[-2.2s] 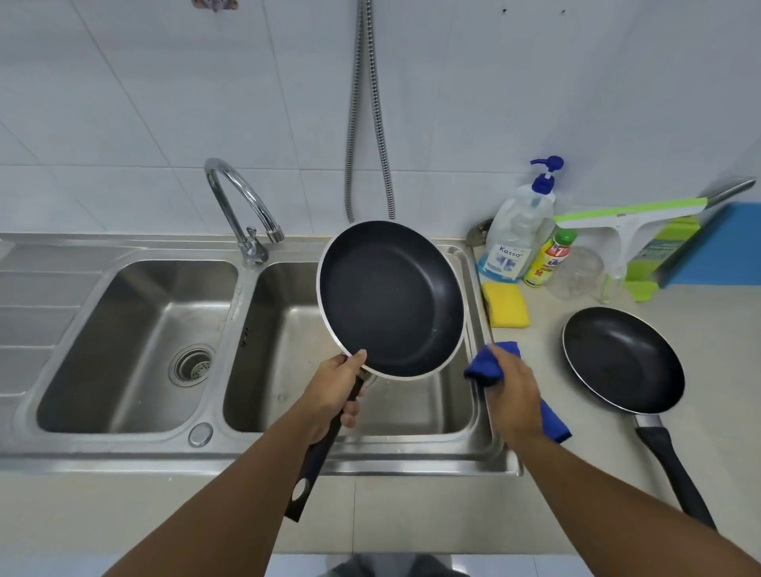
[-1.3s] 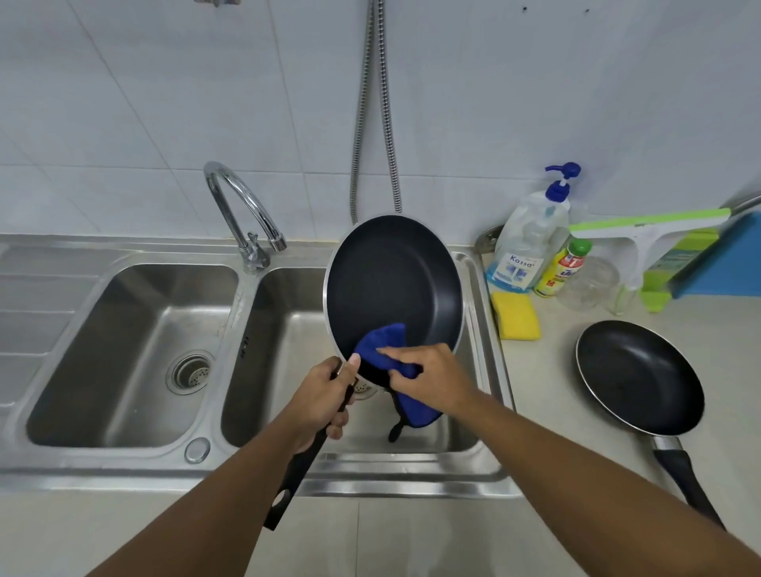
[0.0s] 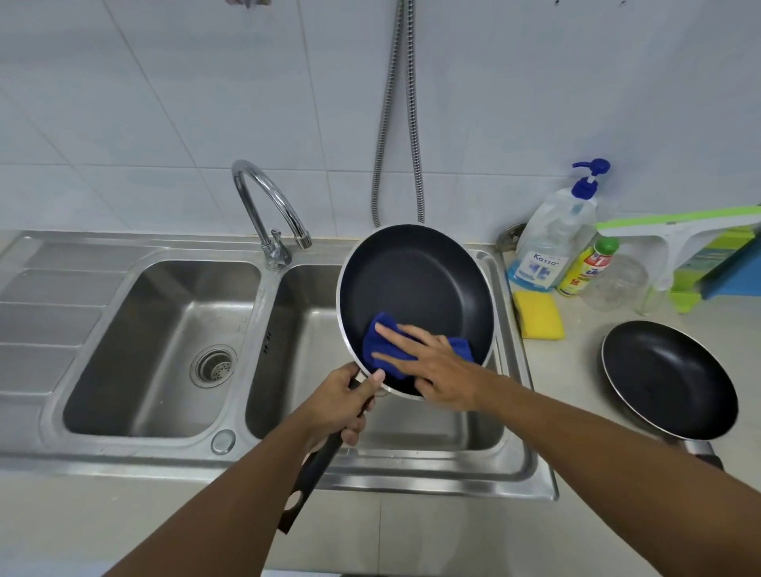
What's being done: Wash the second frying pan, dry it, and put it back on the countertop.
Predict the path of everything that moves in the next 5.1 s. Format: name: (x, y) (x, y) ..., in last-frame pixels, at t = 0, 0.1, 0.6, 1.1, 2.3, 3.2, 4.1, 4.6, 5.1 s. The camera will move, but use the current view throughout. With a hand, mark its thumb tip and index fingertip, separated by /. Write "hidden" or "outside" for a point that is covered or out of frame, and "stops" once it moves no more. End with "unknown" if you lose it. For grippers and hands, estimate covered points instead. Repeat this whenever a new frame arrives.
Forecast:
large black frying pan with silver rim: (415, 307) (417, 308) (417, 300) (419, 312) (418, 316) (455, 320) (672, 365) outside outside
blue cloth: (407, 349) (418, 359) (492, 335) (480, 324) (490, 332) (570, 409) (567, 415) stops
left hand: (385, 368)/(379, 383) (380, 364)/(377, 384) (378, 347)/(379, 371) (377, 357)/(379, 378) (366, 357)/(370, 379) (438, 384)/(445, 406) (734, 531)/(726, 538) outside outside
right hand: (421, 375)/(375, 351) (430, 379)/(382, 362) (481, 343)/(450, 337) (479, 330)/(465, 326) (498, 349)/(467, 332) (558, 391)/(556, 375) outside outside outside

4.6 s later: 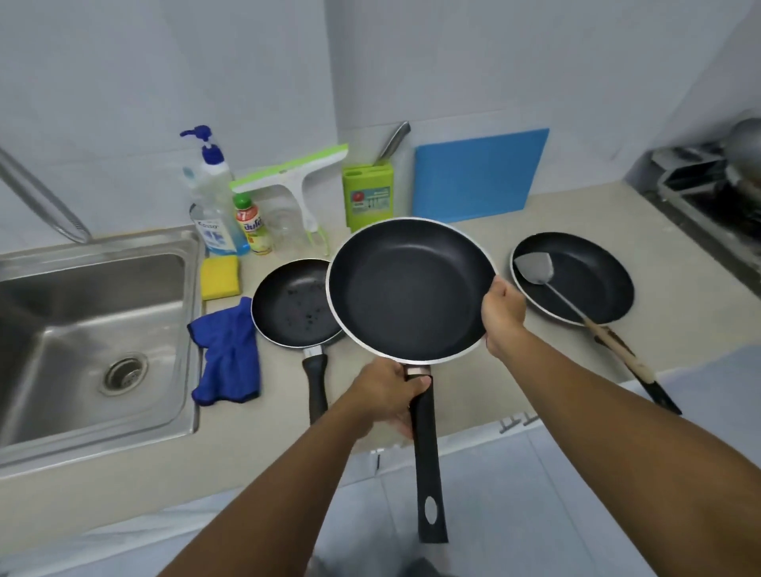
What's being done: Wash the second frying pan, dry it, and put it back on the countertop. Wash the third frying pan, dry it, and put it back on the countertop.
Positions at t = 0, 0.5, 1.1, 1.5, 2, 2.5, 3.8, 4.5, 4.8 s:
large black frying pan with silver rim: (411, 292) (446, 303) (442, 317) (438, 316) (438, 317) (449, 303) stops
small black frying pan: (297, 303) (297, 303) (297, 303) (297, 303) (297, 303) (297, 303) (265, 270) (76, 295) (37, 302)
left hand: (426, 378)/(419, 389) (474, 365)/(472, 371) (476, 373)/(472, 377) (473, 372)/(468, 379) (454, 360)/(455, 378) (355, 311)/(357, 315) (203, 300)/(199, 276) outside outside
right hand: (495, 282)/(479, 285) (518, 281)/(503, 286) (508, 292)/(497, 300) (505, 290)/(498, 302) (501, 290)/(493, 277) (427, 307)/(409, 301) (284, 303)/(285, 331) (71, 328)/(71, 351) (26, 335)/(23, 362)

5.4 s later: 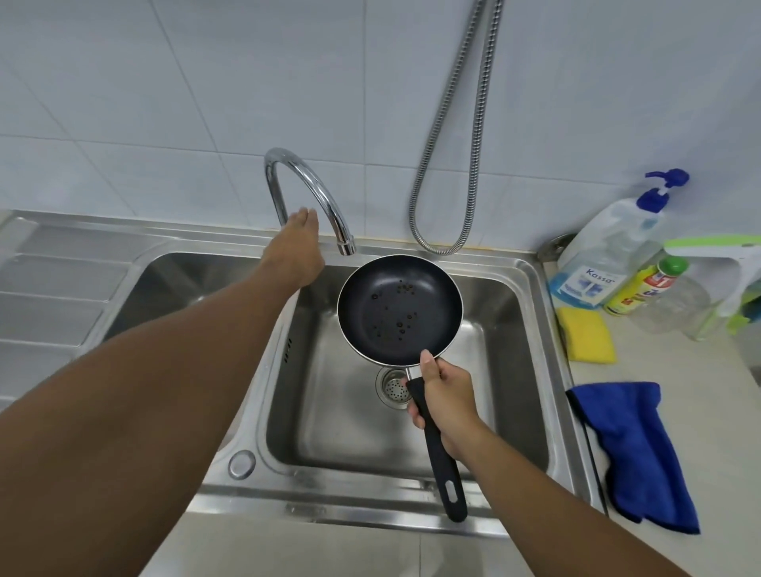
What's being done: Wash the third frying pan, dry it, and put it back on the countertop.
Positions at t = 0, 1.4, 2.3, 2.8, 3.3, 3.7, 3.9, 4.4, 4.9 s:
small black frying pan: (400, 312) (394, 292) (395, 322) (393, 322) (387, 328) (386, 330) (389, 325) (389, 312) (394, 306)
yellow sponge: (585, 334) (585, 334) (574, 325) (402, 240) (319, 249) (376, 256) (379, 291) (417, 298) (419, 259)
left hand: (312, 249)/(309, 216) (349, 323)/(365, 337) (347, 338)/(364, 349) (340, 326)/(363, 341) (330, 330)/(353, 346) (332, 334)/(352, 349) (334, 321)/(356, 338) (329, 309)/(358, 327) (354, 335)/(371, 358)
right hand: (425, 355)/(416, 380) (412, 334)/(394, 357) (562, 341)/(586, 329) (409, 261)/(390, 227) (321, 237)/(312, 224) (374, 275)/(369, 239) (377, 309)/(368, 294) (419, 315)/(414, 311) (427, 275)/(412, 271)

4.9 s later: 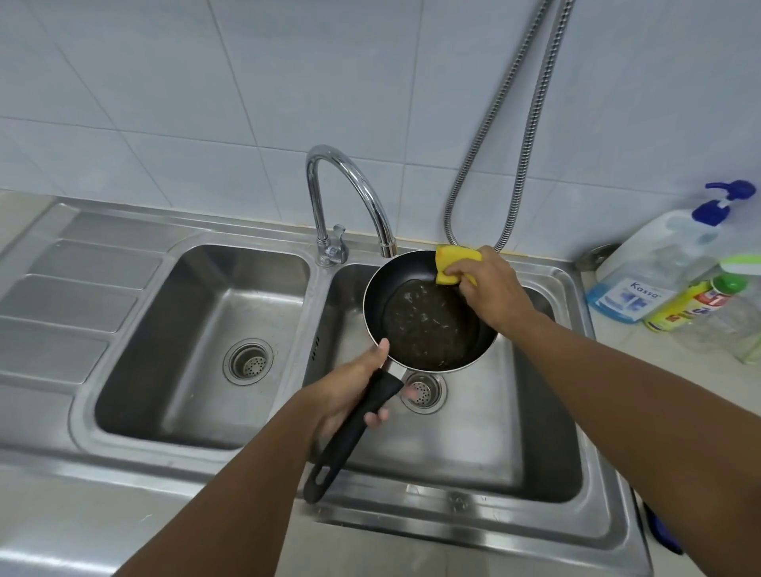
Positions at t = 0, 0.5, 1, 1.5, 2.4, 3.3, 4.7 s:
small black frying pan: (430, 312) (426, 311) (414, 312) (439, 319) (423, 319) (457, 312) (426, 319)
yellow sponge: (455, 263) (437, 268) (427, 334) (403, 322) (443, 337) (463, 296) (628, 359)
left hand: (390, 339)/(405, 363) (392, 341)/(395, 378) (376, 340)/(383, 375) (394, 342)/(398, 366) (385, 341)/(390, 368) (418, 339)/(424, 362) (392, 355)/(406, 388)
right hand: (464, 281)/(448, 276) (442, 288)/(442, 285) (429, 341)/(434, 337) (398, 332)/(396, 321) (459, 342)/(449, 347) (440, 289)/(459, 310) (454, 275)/(432, 261)

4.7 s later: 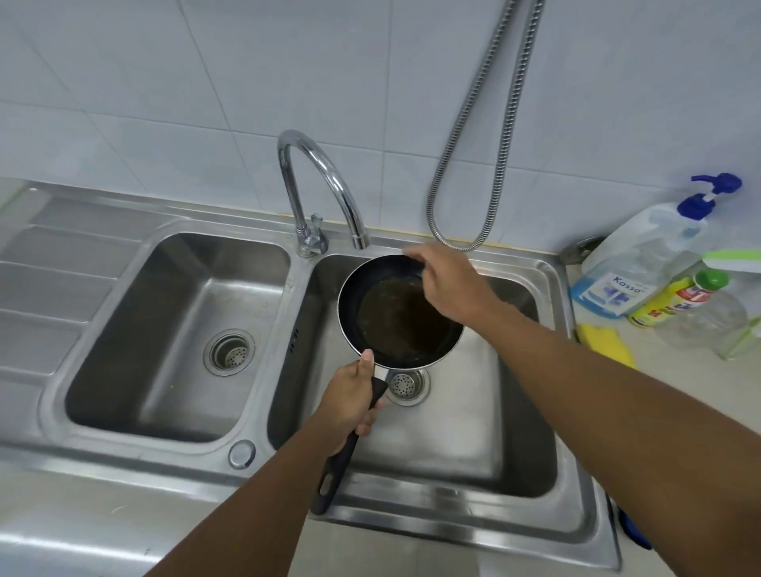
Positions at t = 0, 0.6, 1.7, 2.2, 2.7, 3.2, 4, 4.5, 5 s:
small black frying pan: (401, 312) (370, 316) (389, 310) (391, 309) (391, 299) (391, 308) (403, 292) (390, 293) (373, 278)
left hand: (366, 348)/(380, 381) (336, 353)/(347, 391) (348, 342)/(355, 371) (353, 342)/(362, 370) (352, 333)/(359, 357) (356, 362)/(363, 367) (367, 358)/(375, 345) (360, 359)/(366, 347) (345, 341)/(353, 335)
right hand: (430, 267)/(408, 253) (325, 225)/(311, 226) (372, 312)/(385, 281) (397, 353)/(397, 341) (350, 313)/(350, 283) (403, 310)/(399, 269) (388, 315)/(408, 297) (405, 320)/(406, 306) (371, 336)/(356, 328)

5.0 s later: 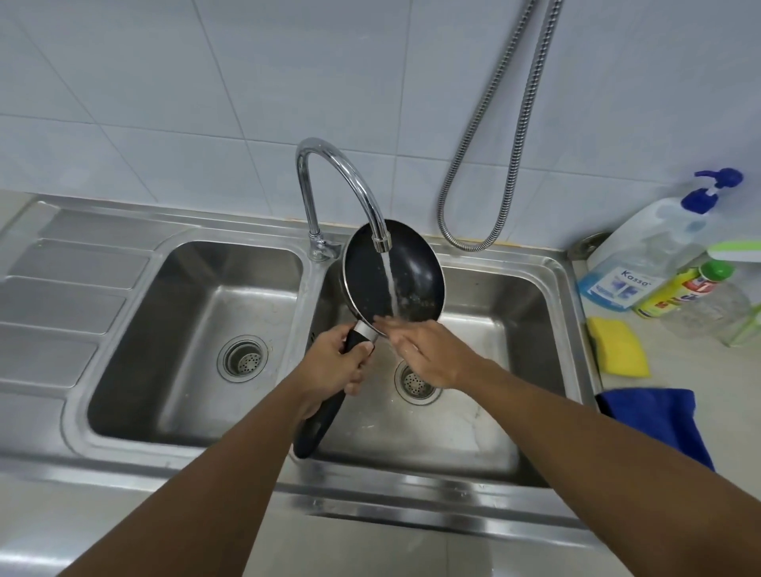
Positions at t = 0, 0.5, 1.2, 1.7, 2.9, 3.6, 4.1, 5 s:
small black frying pan: (394, 280) (397, 301) (395, 327) (398, 325) (483, 320) (485, 317) (507, 336) (505, 307)
blue cloth: (660, 424) (660, 424) (660, 424) (660, 424) (752, 491) (611, 414) (610, 339) (558, 307)
left hand: (369, 342)/(375, 336) (372, 365)/(377, 357) (364, 381)/(368, 384) (368, 379)/(374, 371) (463, 380)/(457, 397) (439, 371)/(443, 382) (467, 390)/(465, 395) (464, 357)/(468, 368)
right hand: (394, 337)/(376, 329) (420, 324)/(408, 298) (373, 244)/(329, 229) (434, 338)/(413, 299) (610, 423)/(622, 396) (493, 363)/(464, 359) (480, 310)/(456, 316) (482, 287)/(477, 264)

